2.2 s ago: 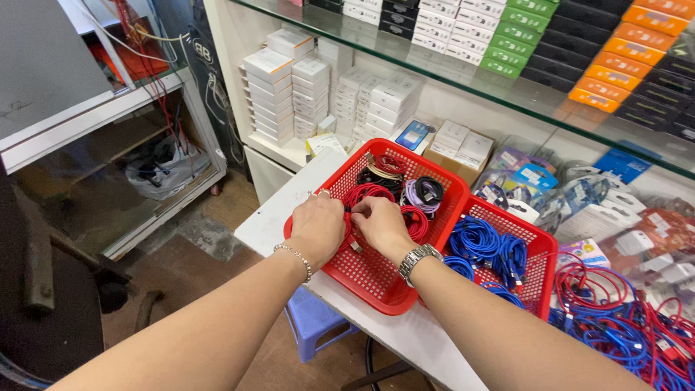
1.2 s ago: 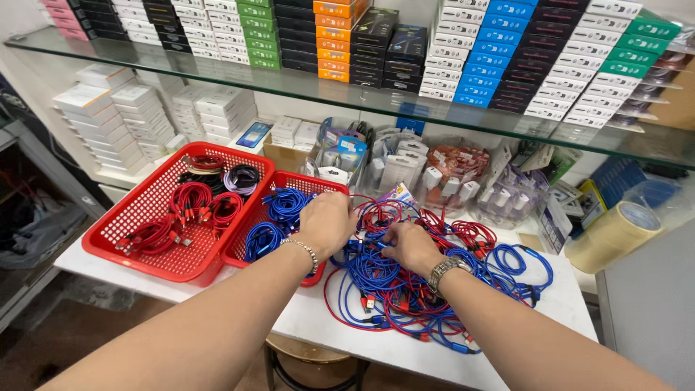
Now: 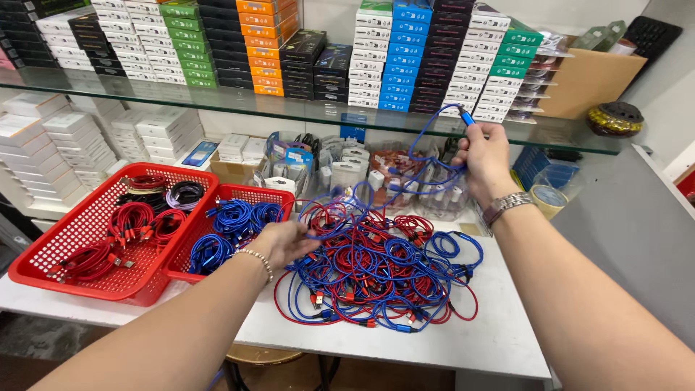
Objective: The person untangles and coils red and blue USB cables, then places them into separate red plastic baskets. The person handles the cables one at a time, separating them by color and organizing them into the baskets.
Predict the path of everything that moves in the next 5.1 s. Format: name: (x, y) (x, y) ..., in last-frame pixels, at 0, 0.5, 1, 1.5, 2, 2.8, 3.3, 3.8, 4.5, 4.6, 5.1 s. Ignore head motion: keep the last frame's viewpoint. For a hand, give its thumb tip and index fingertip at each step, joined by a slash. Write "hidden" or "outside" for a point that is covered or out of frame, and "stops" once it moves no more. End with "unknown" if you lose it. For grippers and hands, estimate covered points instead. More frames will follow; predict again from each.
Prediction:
blue USB cable: (418, 174) (346, 196) (322, 208) (316, 182) (304, 192) (338, 192) (302, 176) (326, 187) (348, 197) (360, 202) (368, 187)
left hand: (306, 226)/(311, 230) (332, 156)/(342, 167) (331, 173)/(338, 189) (280, 159)/(291, 168) (245, 148)/(271, 154) (352, 189)/(355, 199) (287, 154)/(293, 166) (312, 149)/(323, 153) (332, 165)/(343, 185) (348, 181)/(353, 198) (339, 188)/(341, 209)
right hand: (469, 126)/(470, 128) (349, 199)/(343, 189) (352, 219)/(352, 199) (361, 188)/(354, 200) (381, 225)/(375, 247) (348, 211)/(347, 228) (389, 190)/(382, 204) (392, 229)/(385, 252) (414, 217)/(407, 211) (407, 228)/(415, 193) (438, 168)/(427, 174)

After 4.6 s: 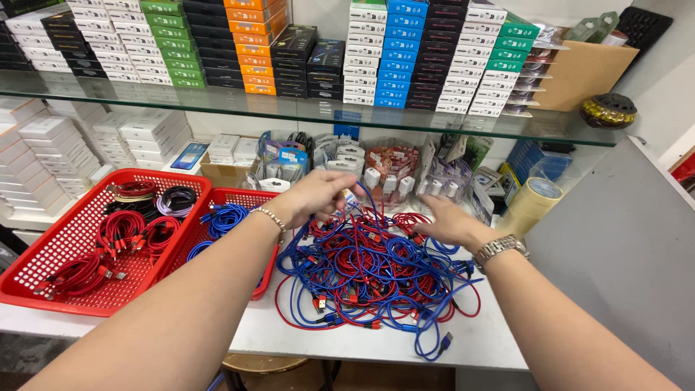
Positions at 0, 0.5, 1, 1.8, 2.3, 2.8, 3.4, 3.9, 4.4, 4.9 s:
blue USB cable: (364, 201) (371, 185) (327, 181) (371, 181) (364, 212) (349, 159) (364, 237) (341, 184) (367, 174) (356, 245)
left hand: (351, 179)/(357, 196) (342, 187)/(345, 208) (308, 130)/(322, 124) (358, 139)/(366, 148) (362, 203)/(352, 230) (332, 121)/(341, 116) (383, 220)/(367, 242) (362, 182)/(356, 203) (354, 128)/(351, 145) (360, 242)/(341, 250)
right hand: (411, 225)/(418, 189) (441, 164)/(430, 170) (355, 249)/(345, 262) (399, 204)/(393, 212) (405, 191)/(397, 202) (375, 216)/(362, 221) (421, 202)/(414, 211) (372, 232)/(364, 248) (410, 210)/(400, 223) (374, 250)/(363, 253)

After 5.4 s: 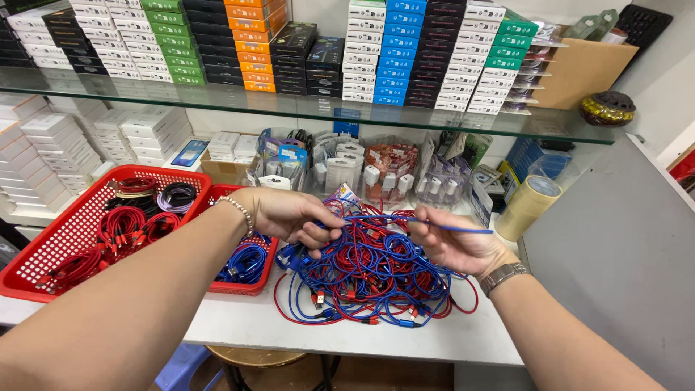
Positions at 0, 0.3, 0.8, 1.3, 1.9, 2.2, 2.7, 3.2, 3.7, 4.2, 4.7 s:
blue USB cable: (326, 234) (340, 204) (341, 193) (344, 217) (371, 210) (364, 210) (373, 204) (372, 207) (345, 222) (292, 233) (251, 211)
left hand: (341, 221)/(333, 235) (333, 172)/(332, 185) (344, 181)/(348, 194) (362, 190)/(364, 196) (368, 205)/(369, 207) (356, 217)/(362, 214) (366, 208)/(371, 205) (363, 211)/(368, 209) (338, 234)/(340, 221) (273, 237)/(272, 229) (235, 212)/(232, 210)
right hand: (432, 210)/(426, 216) (447, 186)/(438, 185) (361, 187)/(347, 196) (375, 187)/(374, 195) (389, 189)/(389, 192) (392, 201)/(387, 191) (390, 199)/(386, 196) (397, 203)/(379, 200) (359, 226)/(351, 212) (305, 225)/(296, 222) (263, 201)/(260, 193)

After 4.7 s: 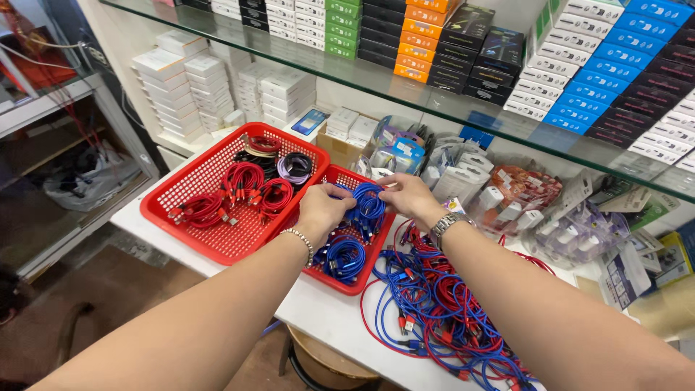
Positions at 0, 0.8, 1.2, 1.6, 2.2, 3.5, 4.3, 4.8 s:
red USB cable: hidden hidden hidden hidden (453, 269) (460, 258) (558, 247) (528, 252)
left hand: (355, 203)/(351, 199) (366, 209)/(358, 209) (416, 201)/(410, 202) (467, 245)/(461, 246) (457, 257)/(455, 262) (470, 235)/(474, 253) (412, 203)/(417, 220) (548, 262)/(525, 238)
right hand: (380, 197)/(378, 187) (389, 194)/(386, 189) (427, 211)/(429, 202) (494, 273)/(494, 269) (457, 285)/(451, 275) (542, 259)/(538, 246) (594, 238)/(578, 237) (539, 240)/(521, 243)

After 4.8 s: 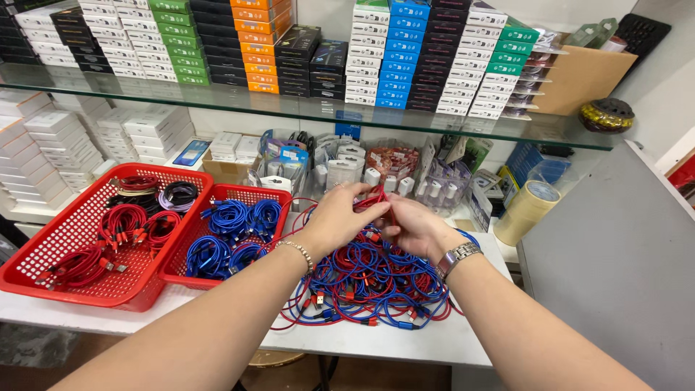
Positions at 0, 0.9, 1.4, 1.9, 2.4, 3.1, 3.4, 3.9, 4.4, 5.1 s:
red USB cable: (372, 203) (334, 188) (328, 207) (362, 182) (345, 192) (380, 198) (376, 198) (377, 197) (380, 177) (341, 208)
left hand: (380, 204)/(367, 194) (328, 156)/(333, 166) (315, 160)/(325, 155) (335, 218)/(355, 184) (330, 178)/(332, 180) (339, 184)/(347, 201) (367, 192)/(368, 208) (355, 198)/(354, 220) (353, 167)/(361, 185) (343, 185)/(348, 200)
right hand: (380, 192)/(370, 199) (399, 185)/(391, 192) (417, 275)/(413, 270) (395, 175)/(380, 184) (416, 251)/(418, 247) (441, 203)/(435, 211) (394, 208)/(382, 217) (407, 197)/(400, 208) (435, 189)/(425, 197) (386, 204)/(364, 220)

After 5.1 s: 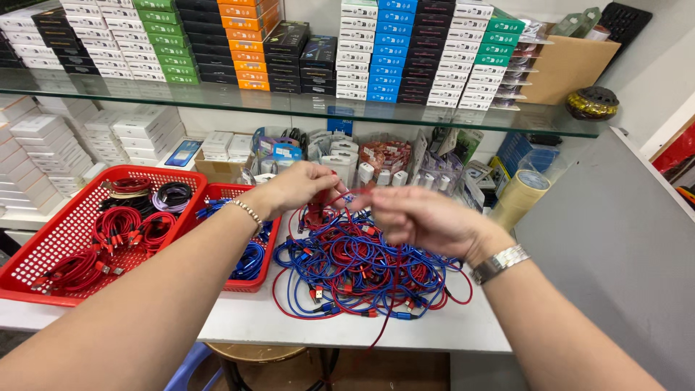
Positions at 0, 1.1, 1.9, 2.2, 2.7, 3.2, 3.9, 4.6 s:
red USB cable: (335, 201) (348, 211) (333, 215) (365, 182) (347, 212) (350, 177) (360, 176) (350, 221)
left hand: (336, 179)/(342, 194) (353, 196)/(361, 221) (344, 196)/(340, 223) (364, 147)/(379, 164) (354, 195)/(341, 227) (360, 152)/(368, 166) (353, 147)/(363, 161) (361, 197)/(362, 209)
right hand: (379, 195)/(358, 211) (422, 150)/(413, 158) (403, 183)/(396, 193) (385, 216)/(377, 223) (406, 193)/(397, 201) (354, 224)/(333, 231) (364, 226)/(351, 228) (373, 195)/(370, 199)

